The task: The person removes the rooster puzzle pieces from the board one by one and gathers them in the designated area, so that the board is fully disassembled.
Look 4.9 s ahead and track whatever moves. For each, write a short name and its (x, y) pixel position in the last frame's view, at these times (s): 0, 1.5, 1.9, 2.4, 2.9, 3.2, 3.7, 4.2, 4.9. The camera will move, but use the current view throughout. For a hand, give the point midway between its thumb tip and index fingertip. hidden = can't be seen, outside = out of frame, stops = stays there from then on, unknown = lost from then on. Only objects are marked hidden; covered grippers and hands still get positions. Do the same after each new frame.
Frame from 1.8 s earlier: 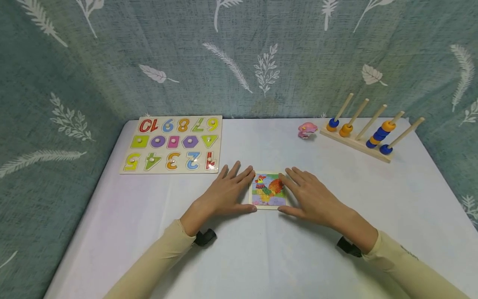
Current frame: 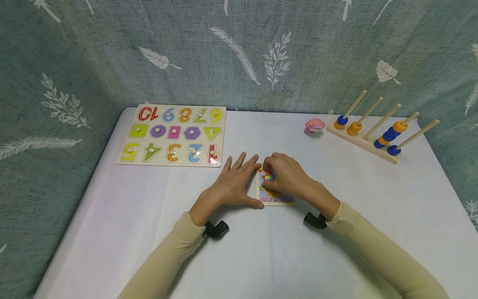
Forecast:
rooster head puzzle piece: (265, 174) (265, 175) (264, 175) (266, 175) (267, 174) (272, 172) (298, 164) (304, 170) (308, 174)
right hand: (257, 178) (255, 176) (256, 177) (256, 176) (257, 174) (262, 170) (286, 165) (294, 172) (298, 174)

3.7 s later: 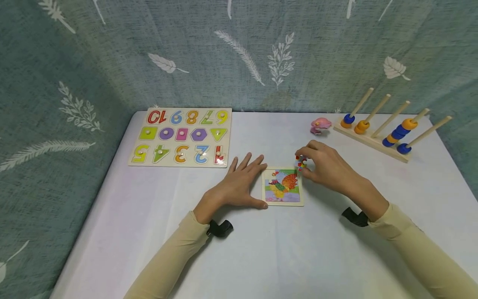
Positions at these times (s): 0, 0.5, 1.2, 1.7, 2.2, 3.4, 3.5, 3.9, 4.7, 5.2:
rooster head puzzle piece: (302, 164) (309, 170) (313, 173) stops
right hand: (292, 164) (300, 171) (304, 173) (304, 174) (303, 173) (266, 183) (263, 185) (261, 187) stops

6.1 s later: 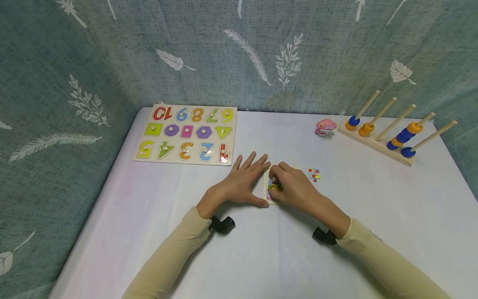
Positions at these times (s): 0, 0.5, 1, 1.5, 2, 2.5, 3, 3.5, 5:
blue-green rooster chest puzzle piece: (273, 186) (273, 186) (275, 184) (289, 181) (304, 180) (319, 183) (323, 188) (317, 192) (317, 192)
right hand: (264, 185) (263, 184) (267, 183) (277, 182) (294, 181) (308, 183) (313, 188) (307, 193) (306, 192)

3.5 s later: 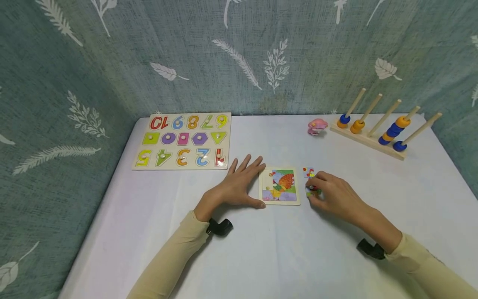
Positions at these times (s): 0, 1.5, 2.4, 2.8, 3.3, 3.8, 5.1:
right hand: (302, 192) (302, 191) (281, 189) (268, 191) (261, 192) stops

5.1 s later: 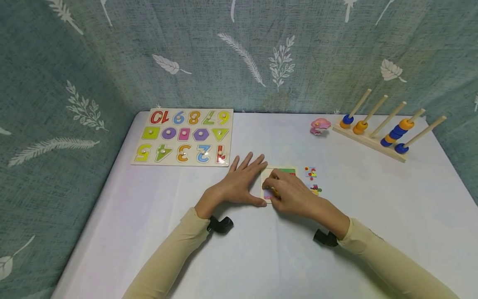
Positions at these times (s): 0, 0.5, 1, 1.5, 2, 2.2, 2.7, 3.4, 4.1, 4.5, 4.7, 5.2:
purple corner puzzle piece: (267, 194) (267, 194) (268, 195) (269, 194) (269, 195) (271, 194) (290, 195) (313, 202) (317, 208) stops
right hand: (262, 193) (261, 192) (261, 195) (261, 194) (259, 194) (261, 193) (279, 195) (303, 201) (305, 208) (307, 208) stops

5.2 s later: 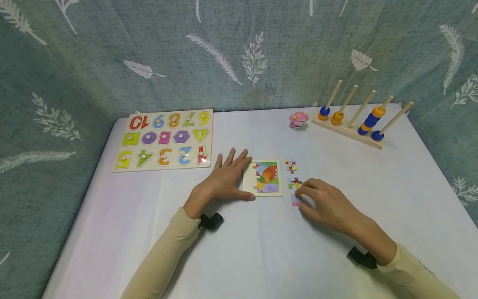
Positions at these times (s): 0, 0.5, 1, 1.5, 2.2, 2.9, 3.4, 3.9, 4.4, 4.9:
right hand: (290, 200) (285, 195) (265, 180) (252, 172) (246, 170) stops

